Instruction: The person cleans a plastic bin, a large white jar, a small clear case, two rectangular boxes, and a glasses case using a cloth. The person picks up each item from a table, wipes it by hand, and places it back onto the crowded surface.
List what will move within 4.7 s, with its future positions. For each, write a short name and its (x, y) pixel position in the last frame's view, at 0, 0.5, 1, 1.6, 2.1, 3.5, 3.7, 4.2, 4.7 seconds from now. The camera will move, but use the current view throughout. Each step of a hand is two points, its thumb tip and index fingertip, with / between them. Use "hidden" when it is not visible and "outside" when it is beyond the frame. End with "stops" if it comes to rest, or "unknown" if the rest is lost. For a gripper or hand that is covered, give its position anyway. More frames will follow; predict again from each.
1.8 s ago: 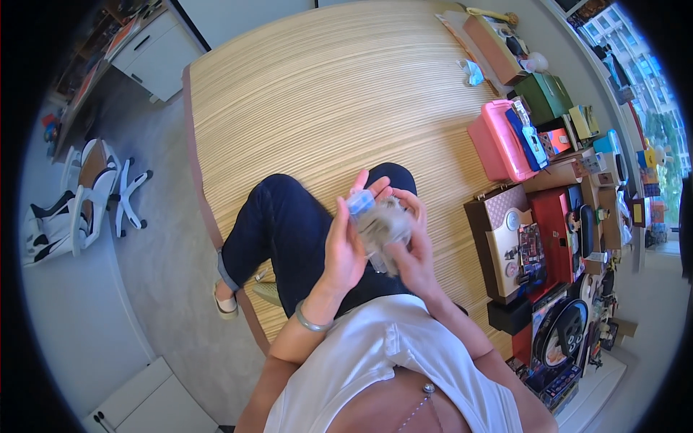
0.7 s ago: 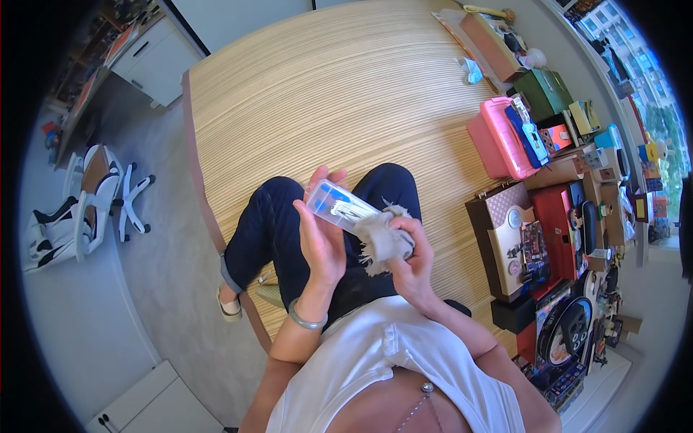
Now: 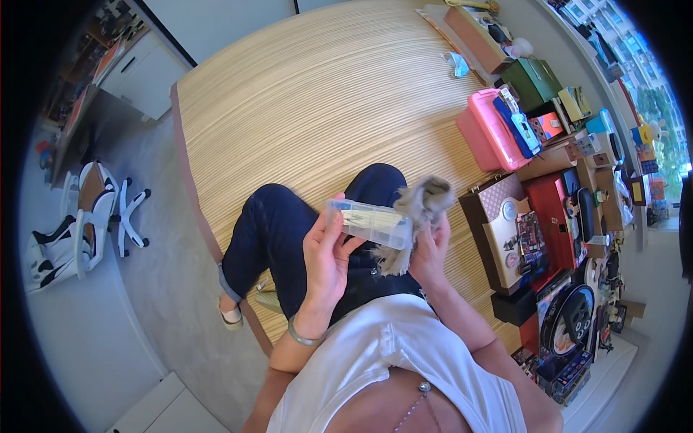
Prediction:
grey frayed cloth: (417, 214) (429, 213) (411, 234) (404, 234) (433, 244) (452, 178) (365, 259) (450, 239) (427, 249)
small clear plastic case: (368, 223) (377, 226) (378, 242) (377, 230) (376, 218) (384, 229) (348, 196) (501, 210) (629, 127)
left hand: (334, 215)/(342, 197) (353, 223)/(344, 198) (382, 244)/(375, 224) (388, 239)/(379, 215) (351, 217)/(342, 194) (358, 210)/(393, 213) (328, 191)/(363, 187) (503, 182)/(506, 198) (628, 123)/(624, 117)
right hand: (422, 218)/(422, 198) (433, 217)/(433, 190) (414, 234)/(420, 200) (407, 238)/(413, 214) (419, 244)/(433, 224) (430, 199)/(433, 176) (378, 267)/(370, 254) (453, 253)/(455, 238) (428, 263)/(428, 247)

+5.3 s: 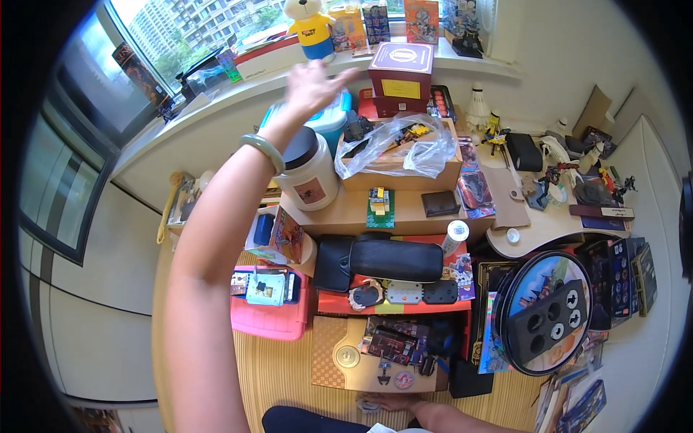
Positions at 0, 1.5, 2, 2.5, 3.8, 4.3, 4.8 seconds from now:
grey frayed cloth: (370, 404) (372, 396) outside outside outside outside outside
dark red box with gold print: (402, 73) (293, 396) outside outside outside outside outside
left hand: (355, 79)/(315, 69) (247, 420)/(278, 385) outside outside outside outside outside
right hand: (379, 405)/(363, 399) (380, 397)/(370, 393) outside outside outside outside outside

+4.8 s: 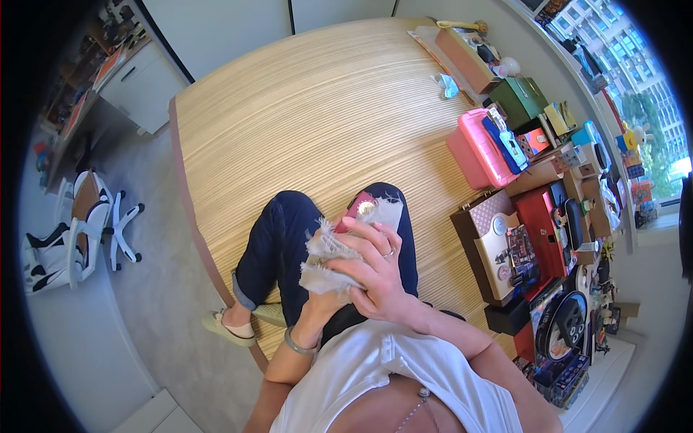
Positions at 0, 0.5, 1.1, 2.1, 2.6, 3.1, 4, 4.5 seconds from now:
grey frayed cloth: (336, 255) (385, 205) (393, 185) (346, 244) (392, 225) (370, 203) (384, 192) (359, 216)
dark red box with gold print: (358, 214) (342, 251) (374, 251) (354, 235) (341, 231) (329, 229) (352, 242) (311, 226)
left hand: (366, 269)/(346, 236) (369, 277)/(323, 240) (376, 282)/(352, 233) (360, 265)/(336, 234) (353, 258)/(329, 229) (323, 250)/(323, 228) (360, 265)/(308, 218) (292, 231)/(304, 205)
right hand: (355, 275)/(337, 255) (399, 209)/(378, 202) (415, 198)/(392, 189) (369, 259)/(351, 240) (379, 249)/(372, 236) (372, 226)/(366, 203) (394, 220)/(383, 206) (375, 254)/(359, 239)

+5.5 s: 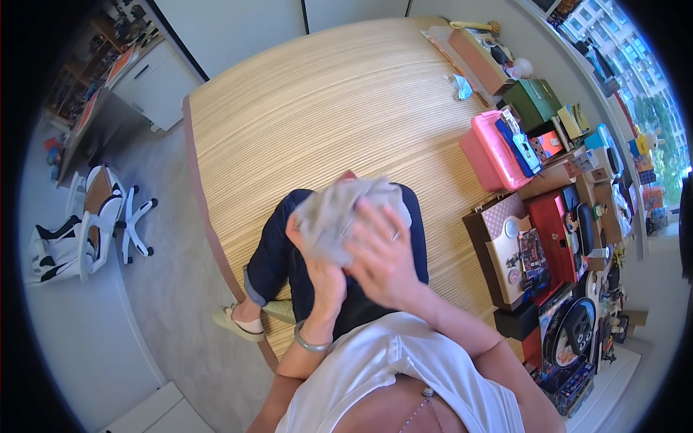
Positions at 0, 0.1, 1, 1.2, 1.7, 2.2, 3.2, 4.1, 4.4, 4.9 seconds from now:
grey frayed cloth: (338, 216) (336, 237) (369, 208) (369, 188) (372, 206) (378, 212) (395, 193) (410, 173) (441, 226) (463, 268)
dark red box with gold print: (342, 206) (332, 205) (331, 214) (348, 230) (337, 231) (331, 221) (352, 221) (354, 211) (408, 209) (534, 184)
left hand: (322, 234)/(306, 217) (309, 232)/(305, 214) (311, 231)/(328, 210) (315, 235)/(342, 215) (329, 249)/(344, 226) (332, 239)/(334, 219) (358, 246)/(323, 214) (359, 233)/(340, 217) (429, 242)/(402, 209) (547, 208)/(533, 164)
right hand: (354, 257)/(350, 238) (352, 277)/(348, 265) (375, 241)/(369, 214) (383, 189)/(368, 173) (367, 235)/(379, 201) (387, 235)/(386, 208) (387, 225)/(377, 208) (419, 206)/(399, 188) (444, 227)/(425, 210) (449, 277)/(455, 268)

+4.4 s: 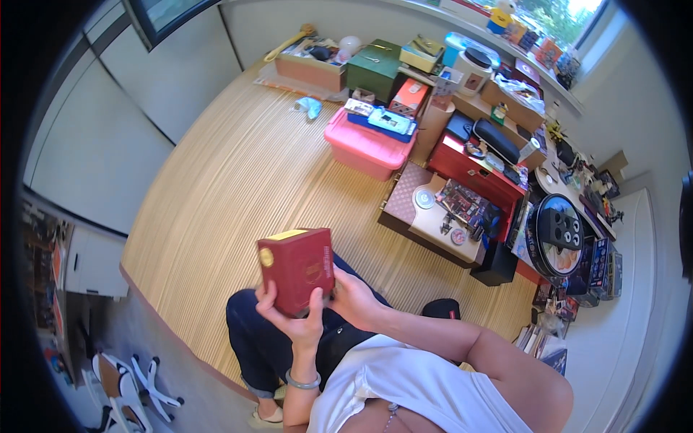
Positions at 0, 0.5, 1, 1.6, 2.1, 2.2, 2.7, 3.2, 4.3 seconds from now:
grey frayed cloth: (345, 254) (412, 259) (393, 271) (388, 281) (391, 278) (389, 278) (390, 275) (396, 270) (293, 322)
dark red box with gold print: (296, 270) (388, 161) (492, 23) (473, 39) stops
dark red box with gold print: (526, 73) (526, 73) (526, 73) (526, 73) (526, 73) (526, 73) (534, 75) (440, 121) (284, 348)
left hand: (319, 292)/(274, 285) (405, 181)/(363, 151) (489, 20)/(481, 27) (476, 27)/(456, 29) (491, 32)/(464, 11) (503, 39)/(482, 17) (544, 80)/(514, 54) (443, 156)/(417, 85) (317, 370)/(251, 321)
right hand: (332, 265)/(310, 261) (405, 275)/(404, 264) (396, 287)/(394, 275) (391, 291)/(384, 281) (393, 287)/(389, 275) (392, 288)/(387, 276) (392, 284)/(388, 271) (400, 284)/(396, 271) (313, 347)/(295, 327)

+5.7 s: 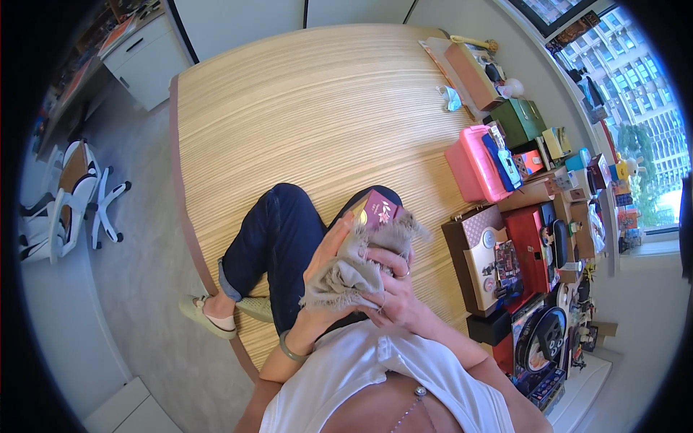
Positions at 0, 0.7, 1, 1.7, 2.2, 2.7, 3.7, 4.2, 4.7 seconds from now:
grey frayed cloth: (349, 271) (438, 224) (368, 253) (407, 203) (382, 220) (407, 197) (384, 207) (374, 230) (363, 236)
dark red box with gold print: (375, 220) (376, 243) (368, 243) (371, 245) (361, 254) (372, 240) (367, 249) (344, 227) (355, 206)
left hand: (374, 280)/(347, 230) (376, 284)/(355, 229) (378, 285)/(361, 240) (363, 276)/(348, 227) (385, 278)/(350, 232) (383, 273)/(350, 229) (335, 227)/(355, 221) (334, 237)/(329, 209) (385, 261)/(329, 202)
right hand: (354, 306)/(352, 291) (471, 230)/(439, 210) (377, 259)/(382, 243) (421, 200)/(412, 196) (389, 237)/(409, 206) (403, 212)/(413, 198) (392, 216)/(392, 202) (377, 246)/(378, 235) (362, 260)/(357, 240)

